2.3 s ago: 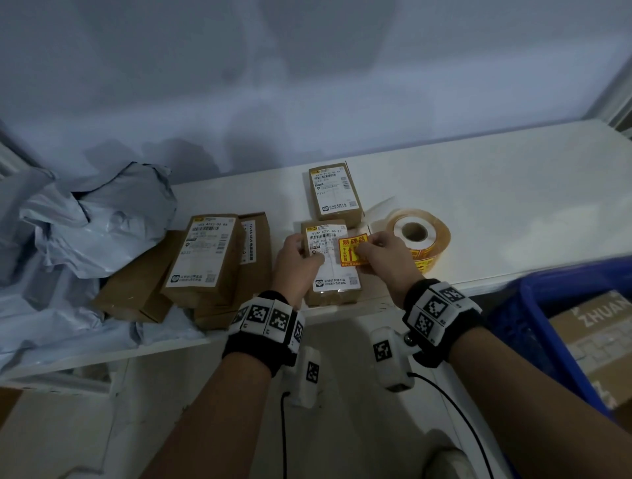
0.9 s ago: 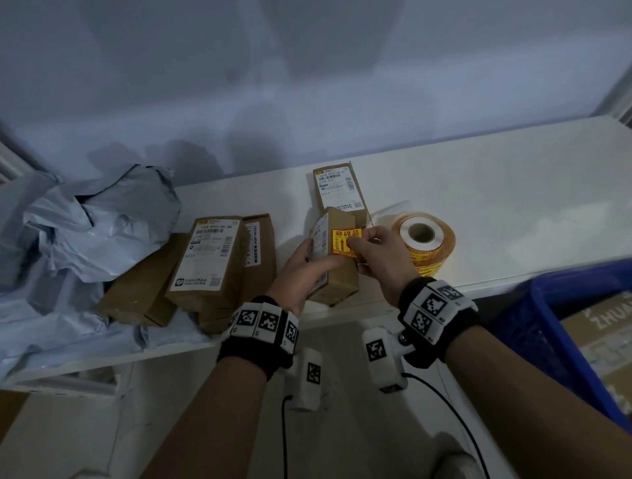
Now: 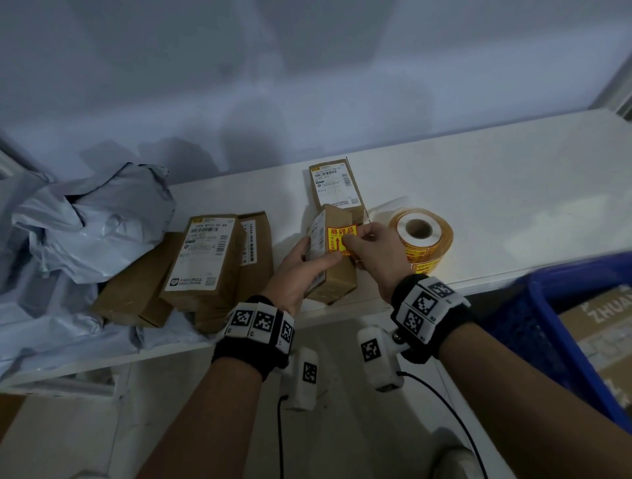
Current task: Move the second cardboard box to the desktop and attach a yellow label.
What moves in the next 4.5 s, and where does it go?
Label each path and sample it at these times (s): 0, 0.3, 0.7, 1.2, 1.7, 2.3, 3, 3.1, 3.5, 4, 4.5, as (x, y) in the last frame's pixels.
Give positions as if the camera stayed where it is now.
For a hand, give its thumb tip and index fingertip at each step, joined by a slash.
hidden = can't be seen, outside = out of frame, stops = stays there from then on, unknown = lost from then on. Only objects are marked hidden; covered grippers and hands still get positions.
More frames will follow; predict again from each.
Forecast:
small cardboard box with shipping label: (332, 256) (332, 255) (332, 255) (333, 256) (329, 249) (326, 251) (329, 250) (334, 250) (338, 250) (321, 245) (325, 247)
yellow fragile label: (342, 239) (341, 239) (342, 237) (338, 241) (328, 236) (326, 242) (328, 236) (333, 239) (335, 241) (334, 233) hidden
left hand: (342, 254)/(333, 236) (341, 250)/(329, 237) (342, 250)/(331, 234) (342, 249)/(327, 237) (328, 245)/(332, 234) (325, 225)/(331, 229) (328, 227)/(337, 230) (334, 231)/(337, 230) (341, 239)/(328, 227) (314, 217)/(313, 222) (306, 235)/(304, 228)
right hand: (345, 236)/(350, 238) (343, 237)/(349, 237) (339, 235)/(351, 236) (342, 235)/(347, 240) (337, 221)/(336, 224) (329, 230)/(327, 221) (330, 231)/(330, 223) (336, 227)/(338, 223) (343, 222)/(336, 224) (336, 236)/(333, 213) (328, 248)/(330, 222)

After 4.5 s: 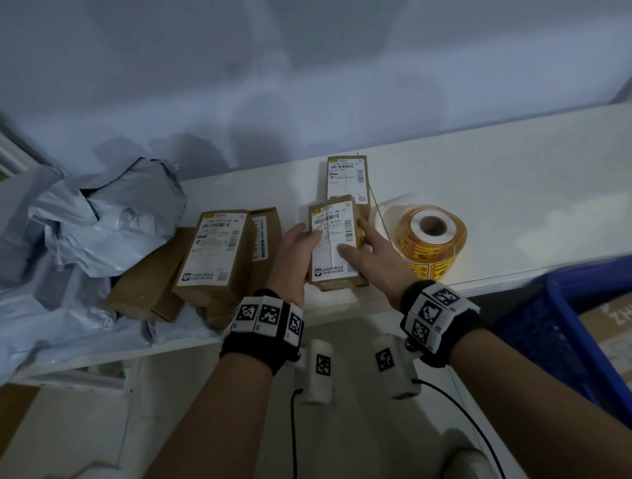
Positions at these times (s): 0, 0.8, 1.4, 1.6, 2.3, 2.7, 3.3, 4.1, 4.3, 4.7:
small cardboard box with shipping label: (337, 244) (352, 250) (348, 231) (350, 237) (337, 241) (329, 236) (321, 227) (312, 220) stops
yellow fragile label: hidden hidden hidden hidden hidden hidden (324, 212) (310, 208) stops
left hand: (318, 231)/(315, 224) (336, 245)/(346, 240) (326, 226)/(333, 223) (330, 231)/(338, 228) (327, 245)/(334, 233) (317, 251)/(326, 221) (321, 209)/(317, 222) (307, 206)/(303, 207) stops
right hand: (340, 245)/(343, 218) (364, 249)/(357, 239) (361, 228)/(357, 216) (362, 232)/(356, 221) (345, 247)/(339, 233) (347, 220)/(359, 217) (333, 216)/(331, 205) (349, 183)/(359, 202) (352, 185)/(359, 187) (349, 175)/(363, 195)

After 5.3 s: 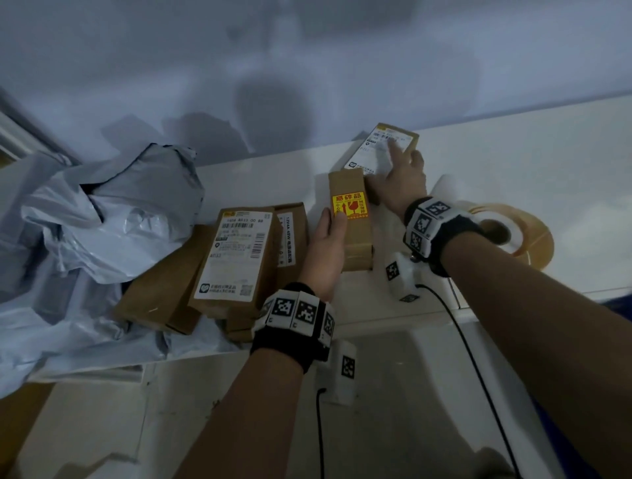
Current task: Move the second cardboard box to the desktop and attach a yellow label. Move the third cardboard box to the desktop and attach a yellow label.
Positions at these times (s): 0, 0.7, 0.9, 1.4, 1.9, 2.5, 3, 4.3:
small cardboard box with shipping label: (351, 219) (344, 217) (343, 217) (343, 221) (341, 224) (337, 225) (345, 212) (364, 183)
small cardboard box with shipping label: (380, 158) (399, 171) (397, 181) (388, 195) (381, 221) (377, 220) (383, 205) (395, 176)
yellow fragile label: (350, 205) (341, 203) (340, 203) (342, 206) (339, 211) (335, 210) (344, 198) (362, 170)
left hand: (349, 205)/(337, 201) (332, 209)/(322, 188) (332, 209)/(321, 188) (332, 210)/(321, 190) (334, 204)/(321, 197) (332, 226)/(344, 236) (344, 226)/(353, 207) (306, 203)/(304, 196)
right hand: (365, 173)/(388, 147) (388, 189)/(400, 173) (397, 198)/(402, 184) (410, 196)/(411, 175) (371, 228)/(377, 213) (386, 228)/(387, 216) (402, 206)/(399, 195) (390, 198)/(389, 211)

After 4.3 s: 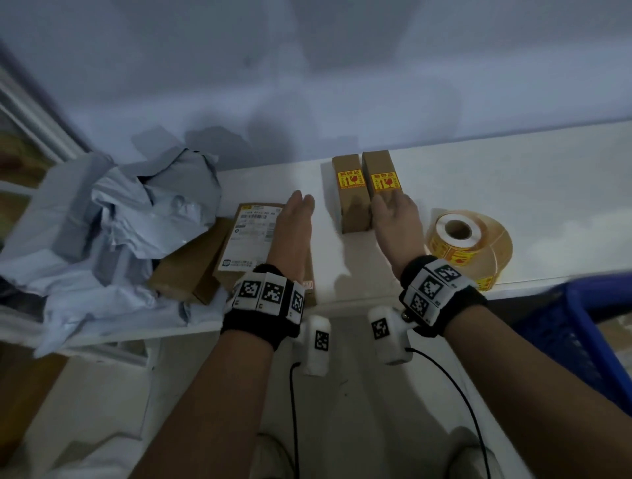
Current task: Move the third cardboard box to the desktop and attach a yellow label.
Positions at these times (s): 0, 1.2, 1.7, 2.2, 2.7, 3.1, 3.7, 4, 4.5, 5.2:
small cardboard box with shipping label: (382, 184) (395, 181) stops
cardboard box with pen marks: (251, 245) (296, 234) (363, 250) (364, 265) (375, 255) stops
roll of yellow labels: (459, 241) (459, 241) (459, 241) (459, 241) (459, 241) (459, 241) (462, 242) (461, 237) (467, 233) (472, 233)
yellow fragile label: hidden hidden hidden hidden hidden hidden (447, 258) (432, 256) (422, 248) (429, 238)
left hand: (310, 198)/(308, 194) (278, 218)/(288, 216) (337, 227)/(343, 232) (343, 246)/(348, 249) (395, 227)/(399, 230) (429, 238)/(429, 240) (441, 241)/(438, 235) (423, 236)/(427, 238) (409, 227)/(404, 208) (423, 243)/(421, 232)
right hand: (375, 195)/(375, 208) (320, 214)/(304, 219) (376, 251)/(366, 230) (370, 254)/(367, 241) (422, 246)/(420, 239) (432, 264)/(435, 249) (445, 233)/(450, 232) (440, 229)/(450, 218) (423, 245)/(421, 225) (427, 242)/(435, 234)

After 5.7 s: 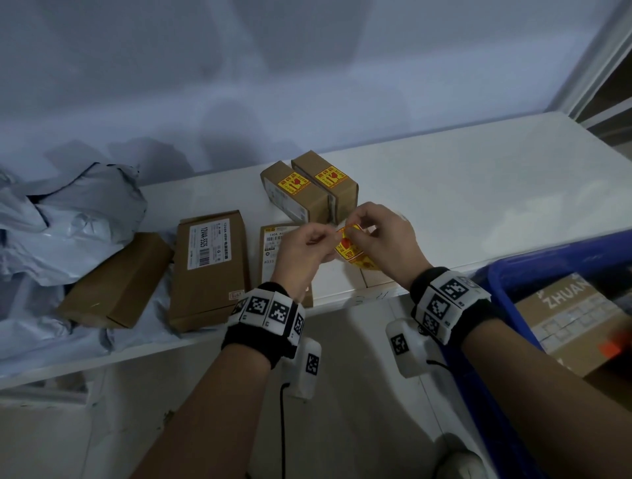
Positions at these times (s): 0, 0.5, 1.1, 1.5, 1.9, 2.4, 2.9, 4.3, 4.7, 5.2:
yellow fragile label: (350, 244) (345, 238) (347, 201) (336, 215) (332, 224) (319, 234) (316, 236) (296, 242) stops
left hand: (337, 234)/(340, 235) (320, 223)/(338, 236) (320, 219)/(336, 236) (301, 221)/(311, 229) (294, 232)/(282, 212) (318, 258)/(290, 224) (290, 240)/(268, 227) (283, 244)/(285, 245) stops
right hand: (347, 228)/(346, 226) (349, 223)/(349, 223) (361, 194)/(371, 191) (338, 225)/(337, 215) (321, 229)/(328, 226) (322, 231)/(320, 234) (319, 241)/(319, 230) (297, 230)/(303, 239) (296, 233)/(303, 237) (286, 245)/(308, 225)

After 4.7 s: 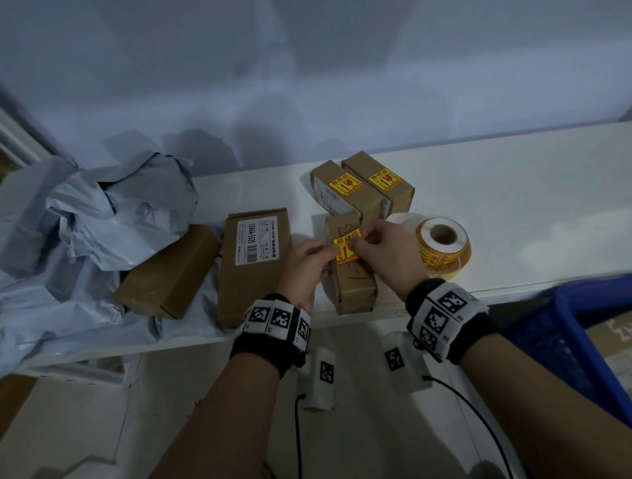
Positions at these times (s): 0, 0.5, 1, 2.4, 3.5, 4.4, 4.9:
small cardboard box with shipping label: (345, 194) (345, 194) (345, 194) (345, 194) (345, 194) (327, 175) (340, 199)
cardboard box with pen marks: (351, 264) (352, 264) (355, 264) (359, 266) (321, 235) (312, 205) (312, 201)
yellow fragile label: (346, 184) (346, 184) (346, 184) (346, 184) (346, 184) (331, 165) (342, 188)
yellow fragile label: (349, 247) (350, 251) (352, 252) (353, 249) (319, 228) (310, 203) (309, 200)
left hand: (337, 249)/(337, 252) (338, 249)/(338, 250) (339, 247)/(339, 250) (347, 244)/(341, 257) (341, 239)/(323, 218) (330, 212)/(311, 199) (332, 208)/(314, 194)
right hand: (351, 236)/(357, 241) (339, 248)/(363, 229) (360, 229)/(364, 241) (352, 244)/(364, 245) (335, 235)/(330, 228) (329, 193)/(347, 173) (336, 225)/(348, 189)

